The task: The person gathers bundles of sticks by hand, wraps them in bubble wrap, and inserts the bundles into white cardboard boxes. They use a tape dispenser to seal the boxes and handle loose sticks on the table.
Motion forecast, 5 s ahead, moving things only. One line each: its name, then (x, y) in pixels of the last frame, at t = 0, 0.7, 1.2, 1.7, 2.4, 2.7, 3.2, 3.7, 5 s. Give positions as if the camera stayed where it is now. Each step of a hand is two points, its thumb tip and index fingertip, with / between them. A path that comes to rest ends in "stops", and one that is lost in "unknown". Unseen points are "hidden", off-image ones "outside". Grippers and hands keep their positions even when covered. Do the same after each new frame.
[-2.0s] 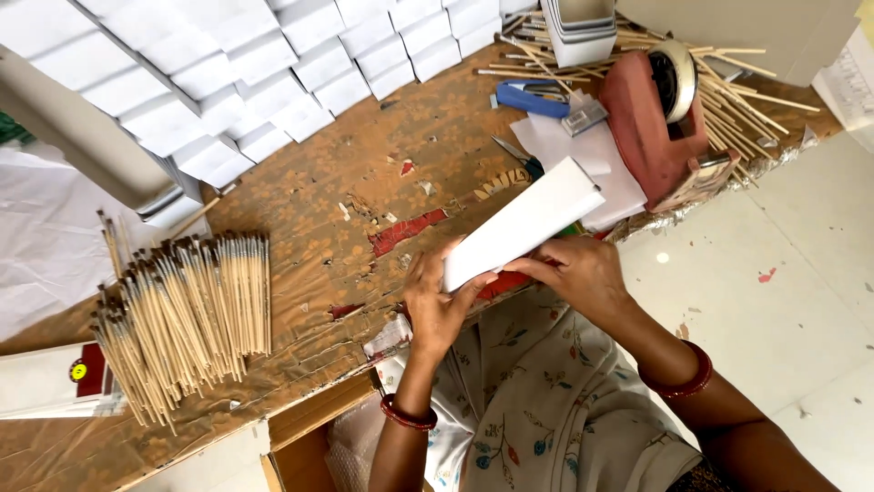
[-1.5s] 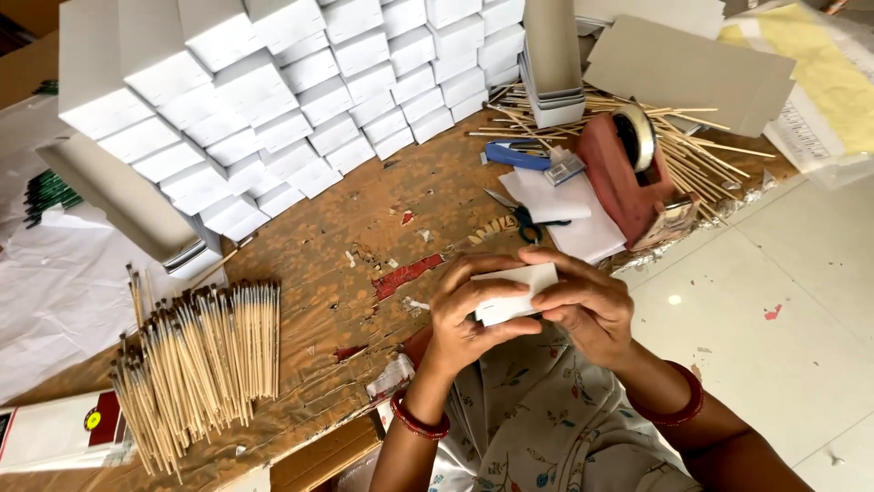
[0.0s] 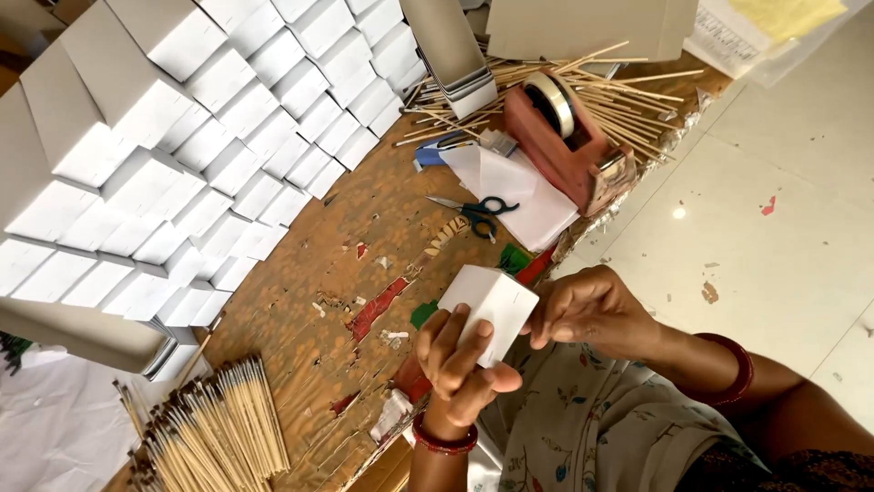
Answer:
closed white cardboard box: (486, 312) (438, 296) (467, 287) (476, 286) (487, 285) (496, 281) (494, 280) (394, 192) outside
left hand: (523, 381)/(484, 367) (410, 362)/(407, 319) (453, 336)/(440, 330) (462, 337)/(450, 331) (473, 352)/(476, 340) (474, 348)/(480, 323) (462, 344)/(428, 314) (389, 343)/(357, 334) outside
right hand: (561, 328)/(558, 333) (469, 304)/(459, 265) (532, 235)/(526, 219) (598, 171)/(601, 165) (546, 301)/(545, 300) (506, 304)/(504, 321) (511, 319)/(509, 306) (467, 187)/(440, 137) outside

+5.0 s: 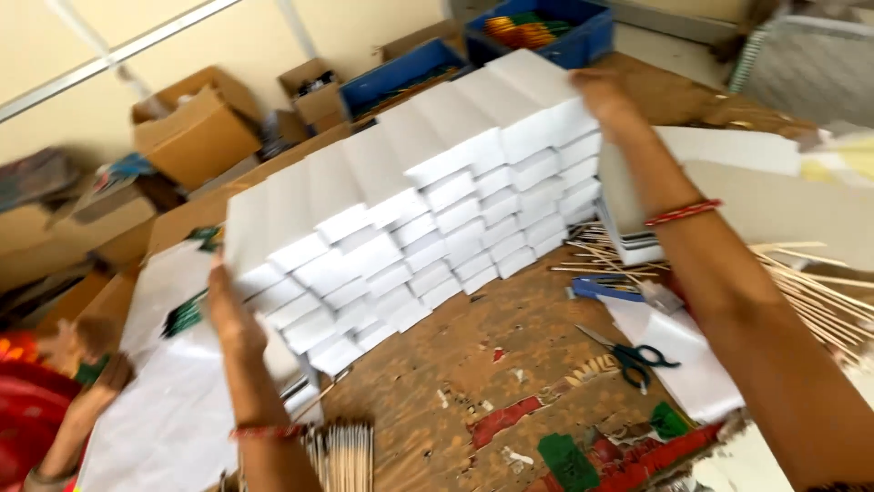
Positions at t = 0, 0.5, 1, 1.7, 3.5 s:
left hand: (216, 267)/(222, 251) (195, 263)/(213, 241) (317, 413)/(274, 393) (340, 458)/(272, 449) outside

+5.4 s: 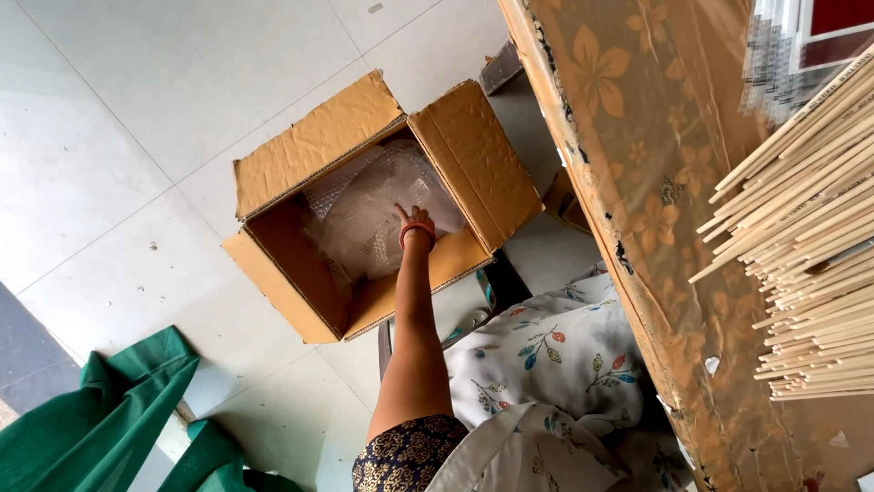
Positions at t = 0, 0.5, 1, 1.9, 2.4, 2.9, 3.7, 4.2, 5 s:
bubble wrap sheet: (396, 198) (437, 241) outside outside outside outside outside outside outside
left hand: (430, 239)/(425, 222) (438, 230)/(450, 208) outside outside outside outside outside outside outside

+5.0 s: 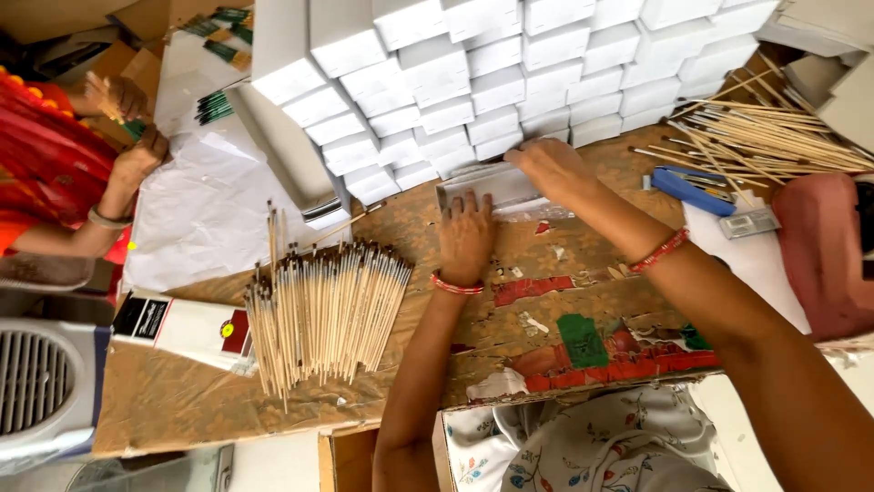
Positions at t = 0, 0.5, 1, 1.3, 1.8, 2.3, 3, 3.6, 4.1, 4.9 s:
open white cardboard tray: (503, 186) (515, 161) stops
bubble wrap sheet: (505, 191) (518, 170) stops
white paper liner: (503, 187) (518, 164) stops
large bundle of paintbrushes: (376, 309) (358, 252) (352, 255) (409, 198) (461, 228) (465, 225) (459, 227) (427, 243) (457, 229) (450, 229)
left hand: (497, 216)/(487, 189) (371, 267)/(332, 224) (337, 254)/(328, 254) (398, 229)/(387, 225) (482, 248)/(481, 214) (490, 250)/(488, 228) (493, 236)/(488, 219) (472, 237)/(468, 205) (482, 248)/(481, 219) (480, 240)/(474, 217)
right hand: (532, 164)/(512, 157) (401, 441)/(337, 482) (419, 237)/(407, 237) (492, 186)/(485, 174) (473, 234)/(461, 208) (467, 249)/(460, 230) (444, 254)/(438, 238) (509, 251)/(497, 248) (485, 215)/(477, 196) (489, 213)/(479, 195)

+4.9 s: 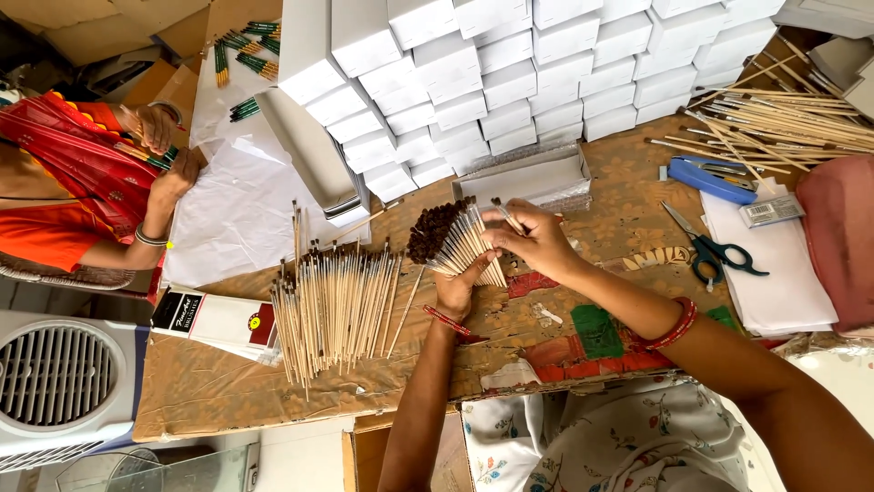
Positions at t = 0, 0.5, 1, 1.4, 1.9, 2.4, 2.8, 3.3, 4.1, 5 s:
large bundle of paintbrushes: (456, 243) (455, 244) (451, 238) (451, 239) (449, 239) (452, 237) (453, 232) (446, 228) (452, 234) (464, 231)
small bunch of paintbrushes: (511, 219) (509, 225) (515, 210) (513, 215) (509, 218) (514, 220) (531, 212) (530, 197) (528, 172) (528, 172)
right hand: (493, 229)/(483, 214) (499, 223)/(494, 223) (489, 227)/(488, 221) (489, 225)/(483, 217) (488, 223)/(482, 215) (493, 226)/(486, 210) (513, 197)/(504, 170) (472, 167)/(466, 154) (478, 226)/(480, 222) (573, 146)/(563, 130)

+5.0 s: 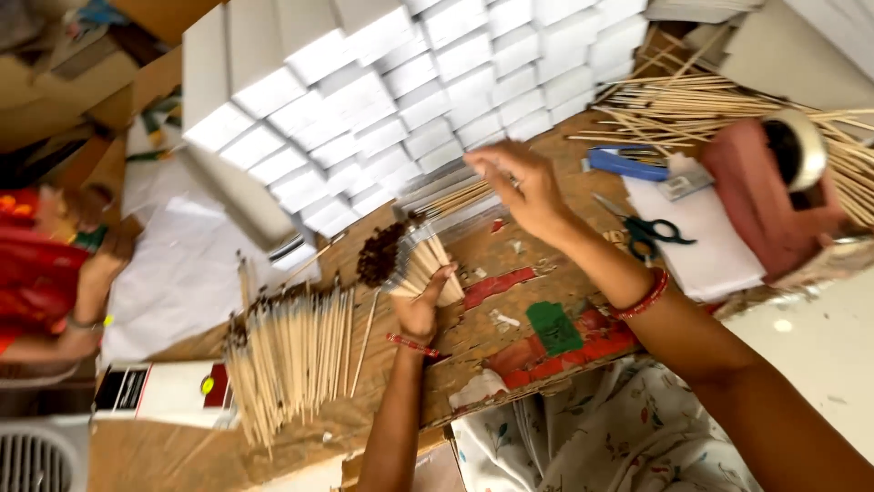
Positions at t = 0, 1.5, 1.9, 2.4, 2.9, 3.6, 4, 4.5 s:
small bunch of paintbrushes: hidden (452, 236) (458, 234) (458, 237) (456, 238) (466, 241) (467, 230) (481, 205)
right hand: (481, 167)/(469, 155) (439, 243)/(432, 234) (443, 245)/(436, 235) (442, 247)/(435, 238) (440, 254)/(437, 244) (444, 252)/(442, 248) (449, 229)/(441, 222) (454, 214)/(451, 206)

